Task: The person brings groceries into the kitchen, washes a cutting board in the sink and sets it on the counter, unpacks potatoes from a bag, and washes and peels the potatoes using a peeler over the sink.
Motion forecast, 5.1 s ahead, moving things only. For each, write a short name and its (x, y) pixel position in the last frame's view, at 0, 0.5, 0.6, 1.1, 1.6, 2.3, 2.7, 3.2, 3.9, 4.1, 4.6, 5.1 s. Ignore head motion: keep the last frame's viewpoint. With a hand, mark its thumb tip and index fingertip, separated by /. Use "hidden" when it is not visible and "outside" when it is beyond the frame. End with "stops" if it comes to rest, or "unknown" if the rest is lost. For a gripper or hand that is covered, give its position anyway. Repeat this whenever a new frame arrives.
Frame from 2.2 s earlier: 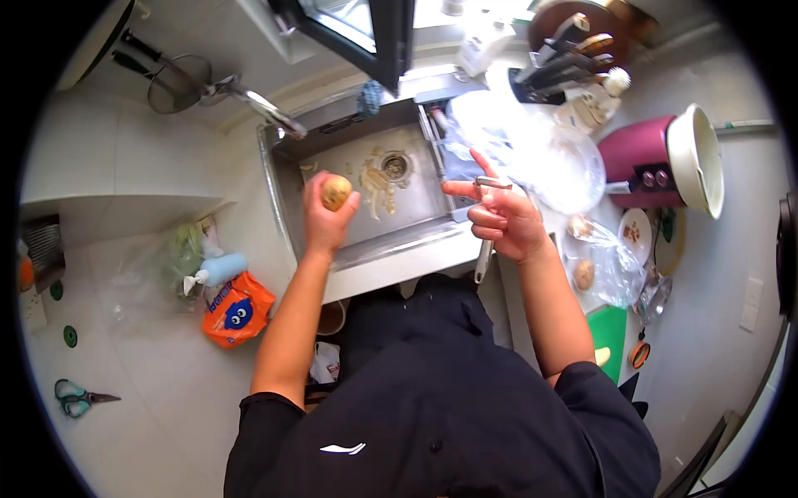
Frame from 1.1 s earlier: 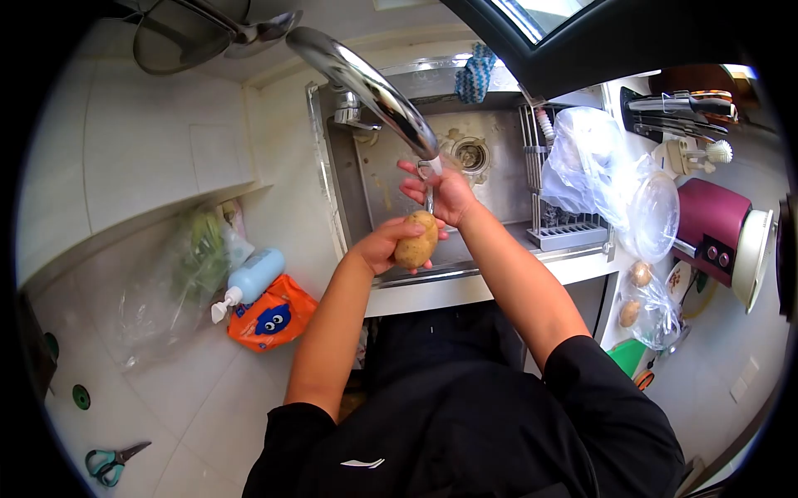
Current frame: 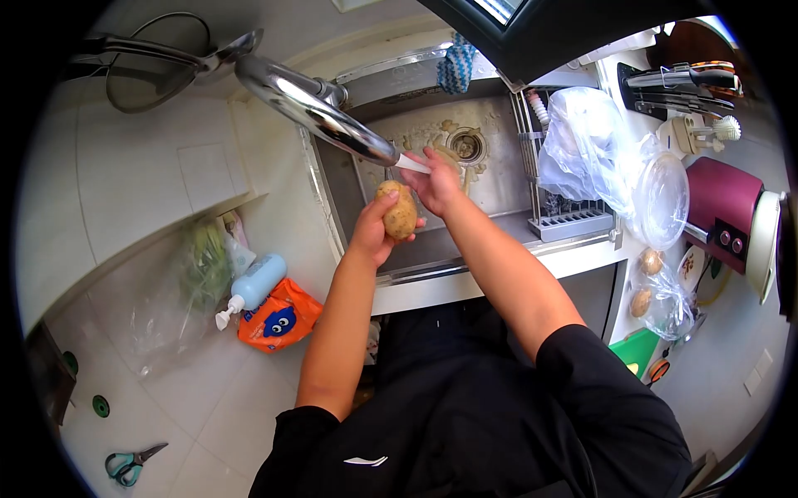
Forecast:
potato: (397, 209) (418, 210) (426, 210) (442, 160) (446, 170) (421, 168) (449, 152) (436, 158) stops
metal peeler: (393, 176) (418, 162) (434, 161) (601, 151) (583, 149) stops
left hand: (393, 191)/(409, 190) (417, 193)/(432, 193) (425, 190)/(440, 193) (449, 152)/(434, 136) (440, 146)/(435, 145) (424, 169)/(411, 161) (431, 139)/(424, 141) (418, 153)/(416, 151) (417, 153)/(413, 150) (420, 152)/(416, 148) (416, 150)/(410, 145) (416, 153)/(408, 148)
right hand: (425, 155)/(423, 149) (439, 154)/(411, 164) (426, 167)/(411, 172) (593, 164)/(604, 151) (549, 167)/(560, 154) (448, 133)/(430, 139) (448, 151)/(465, 142) (442, 159)/(444, 138) stops

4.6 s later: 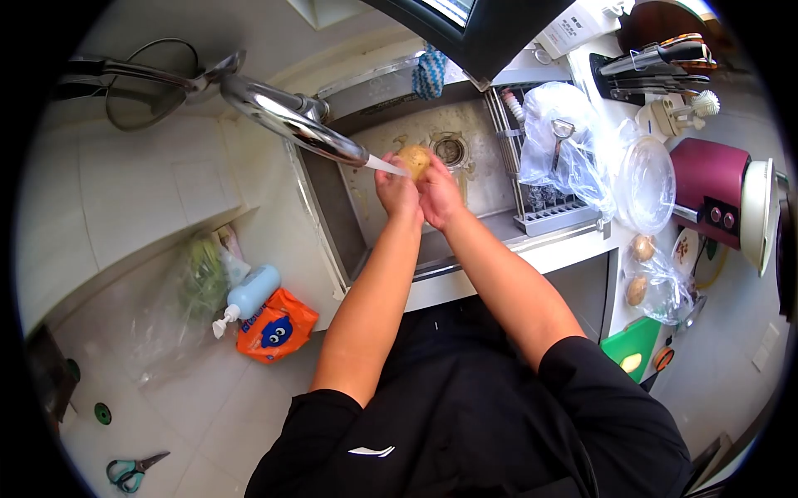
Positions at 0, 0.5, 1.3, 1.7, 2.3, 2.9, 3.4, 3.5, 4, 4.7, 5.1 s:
potato: (414, 163) (411, 165) (419, 168) (423, 170) (418, 180) (420, 184) (423, 184) (424, 183) (421, 180) (425, 171) (419, 174)
left hand: (396, 156)/(391, 152) (396, 159)/(389, 154) (380, 159)/(401, 151) (409, 145)/(418, 148) (401, 157)/(402, 152) (401, 162)/(402, 157) (407, 159)/(408, 154) (408, 158)/(409, 154) (405, 156)/(407, 152) (394, 155)/(396, 155) (380, 167)/(400, 163)
right hand: (420, 164)/(419, 145) (422, 165)/(420, 148) (384, 146)/(393, 149) (445, 154)/(431, 151) (427, 175)/(420, 157) (428, 175)/(419, 161) (427, 174)/(419, 161) (427, 171)/(420, 159) (424, 165)/(415, 156) (409, 165)/(425, 157) (381, 157)/(386, 164)

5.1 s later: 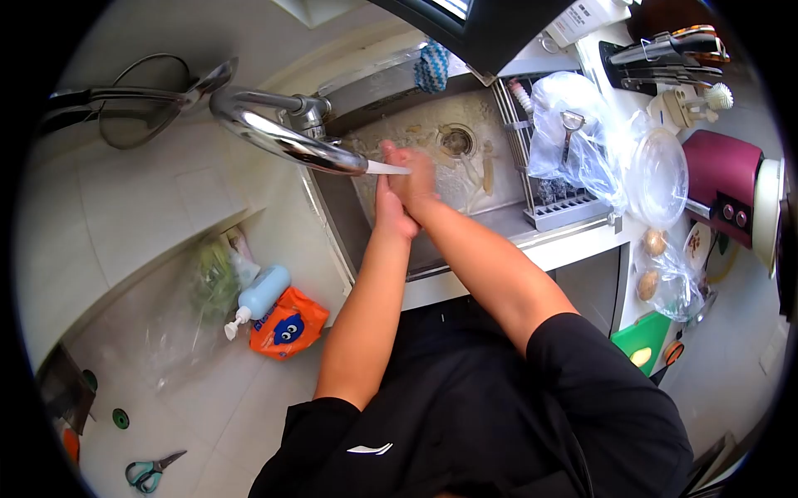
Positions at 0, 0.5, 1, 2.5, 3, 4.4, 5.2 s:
potato: (425, 169) (417, 173) (408, 176) (435, 190) (449, 183) (438, 224) (420, 242)
metal peeler: (569, 133) (569, 133) (569, 133) (584, 163) (509, 178) (442, 231) (426, 251)
left hand: (385, 164)/(406, 159) (422, 144)/(431, 141) (411, 166)/(406, 161) (413, 175)/(440, 172) (442, 167)/(456, 172) (420, 195)/(452, 208) (402, 216)/(428, 219)
right hand: (386, 154)/(392, 160) (410, 146)/(406, 132) (386, 136)/(398, 135) (571, 178)/(568, 171) (493, 208)/(497, 199) (443, 223)/(476, 215) (428, 243)/(460, 234)

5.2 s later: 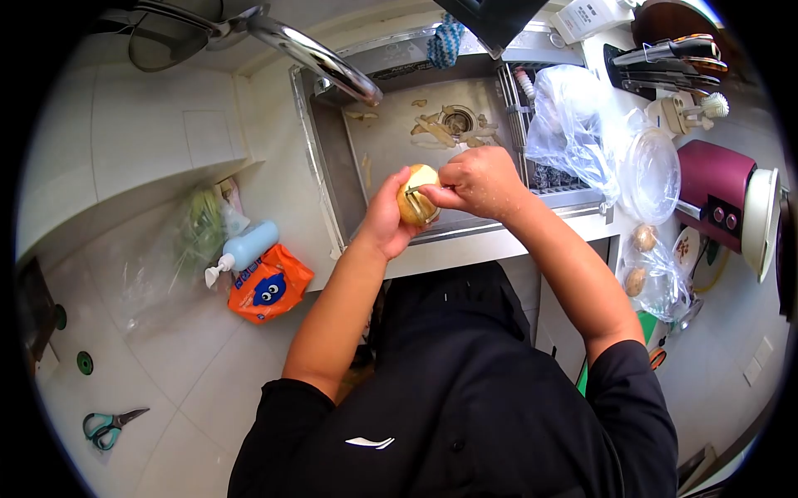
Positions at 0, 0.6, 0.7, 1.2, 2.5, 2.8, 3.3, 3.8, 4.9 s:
potato: (418, 195) (401, 197) (408, 196) (395, 206) (413, 219) (404, 214) (407, 222) (412, 206) (404, 225)
metal peeler: (423, 202) (429, 185) (412, 205) (469, 172) (438, 208) (472, 174) (469, 167) (416, 219) (482, 171)
left hand: (403, 167)/(427, 175) (387, 172)/(413, 180) (390, 169)/(413, 176) (384, 181)/(413, 188) (401, 187)/(434, 206) (391, 201)/(423, 195) (407, 225)/(425, 196) (388, 176)/(429, 193) (384, 193)/(422, 200)
right hand: (427, 191)/(458, 189) (436, 183)/(471, 186) (421, 197)/(458, 194) (474, 165)/(503, 171) (441, 187)/(473, 178) (474, 159)/(503, 166) (466, 163)/(492, 165) (423, 206)/(457, 199) (482, 163)/(507, 165)

